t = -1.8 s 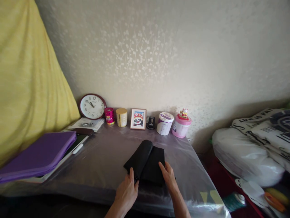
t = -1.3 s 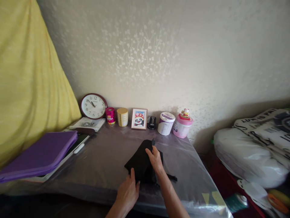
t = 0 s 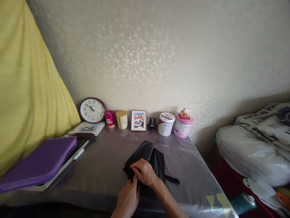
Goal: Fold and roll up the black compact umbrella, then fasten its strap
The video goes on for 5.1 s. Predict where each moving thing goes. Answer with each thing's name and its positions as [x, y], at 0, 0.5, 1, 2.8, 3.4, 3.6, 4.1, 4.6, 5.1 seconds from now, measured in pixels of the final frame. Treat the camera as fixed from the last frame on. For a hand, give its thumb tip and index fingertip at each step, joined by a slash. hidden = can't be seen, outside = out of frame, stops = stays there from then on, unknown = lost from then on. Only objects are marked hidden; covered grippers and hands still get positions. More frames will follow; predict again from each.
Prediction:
black compact umbrella: [145, 162] [143, 165] [142, 167] [140, 166] [141, 167] [141, 168] [141, 164] [143, 166] [142, 162]
left hand: [135, 185]/[136, 174] [136, 187]/[134, 170] [136, 186]/[134, 169] [136, 184]/[133, 170] [135, 186]/[130, 171] [136, 188]/[133, 168] [134, 186]/[137, 168] [135, 185]/[134, 168] [134, 185]/[133, 171]
right hand: [134, 167]/[130, 167] [142, 153]/[139, 151] [140, 149]/[139, 147] [147, 147]/[148, 145] [139, 150]/[140, 146] [139, 151]/[139, 147] [142, 161]/[138, 157] [150, 145]/[149, 141] [140, 163]/[136, 162]

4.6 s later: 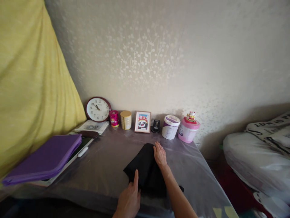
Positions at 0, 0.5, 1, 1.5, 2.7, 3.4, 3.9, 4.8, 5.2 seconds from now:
left hand: [137, 189]/[136, 171] [136, 189]/[135, 174] [136, 183]/[132, 171] [137, 182]/[132, 171] [137, 188]/[134, 173] stops
right hand: [154, 147]/[153, 143] [144, 166]/[139, 165] [166, 163]/[164, 163] [166, 164]/[164, 164] [145, 152]/[150, 147] [140, 159]/[142, 150] [143, 163]/[140, 159] [156, 150]/[154, 148] [157, 150]/[155, 149]

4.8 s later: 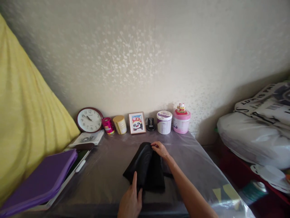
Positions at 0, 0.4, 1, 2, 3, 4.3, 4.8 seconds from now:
black compact umbrella: [145, 168] [147, 168] [147, 169] [147, 169] [145, 168] [148, 173] [147, 172]
left hand: [139, 187]/[135, 172] [139, 189]/[135, 173] [139, 189]/[135, 173] [140, 189]/[136, 173] [138, 187]/[134, 174] [135, 190]/[133, 197] [137, 193]/[130, 177]
right hand: [153, 147]/[151, 146] [154, 147]/[152, 147] [153, 147]/[153, 147] [149, 146]/[149, 147] [161, 146]/[158, 144] unknown

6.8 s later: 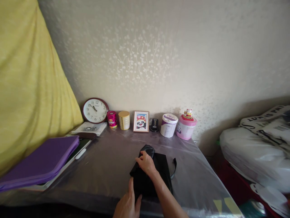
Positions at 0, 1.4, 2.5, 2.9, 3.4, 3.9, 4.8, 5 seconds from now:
black compact umbrella: [148, 172] [148, 174] [147, 171] [147, 170] [146, 169] [144, 171] [143, 169] [144, 168]
left hand: [138, 194]/[132, 178] [137, 195]/[134, 176] [138, 192]/[133, 175] [137, 192]/[132, 176] [137, 192]/[132, 176] [136, 193]/[132, 176] [135, 192]/[136, 172] [134, 193]/[134, 174]
right hand: [138, 158]/[140, 153] [145, 148]/[143, 147] [164, 169]/[164, 167] [164, 165]/[162, 167] [159, 155]/[158, 155] [142, 148]/[144, 145] [137, 155]/[134, 152] [135, 164]/[130, 163]

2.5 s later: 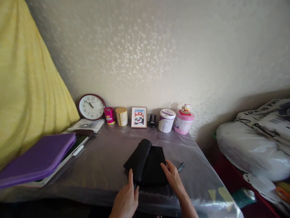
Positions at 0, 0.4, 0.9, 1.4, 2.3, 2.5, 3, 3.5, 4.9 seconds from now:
right hand: [162, 163]/[161, 161] [161, 159]/[160, 161] [157, 150]/[156, 149] [140, 143]/[141, 140] [135, 150]/[132, 147] [133, 159]/[128, 158] [136, 149]/[133, 151] [142, 139]/[141, 142] [156, 154]/[155, 153]

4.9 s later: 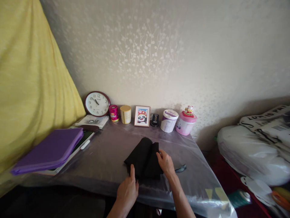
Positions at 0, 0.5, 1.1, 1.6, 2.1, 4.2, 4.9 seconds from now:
right hand: [158, 153]/[157, 151] [157, 152]/[156, 151] [139, 144]/[141, 142] [137, 146]/[139, 143] [134, 153]/[131, 151] unknown

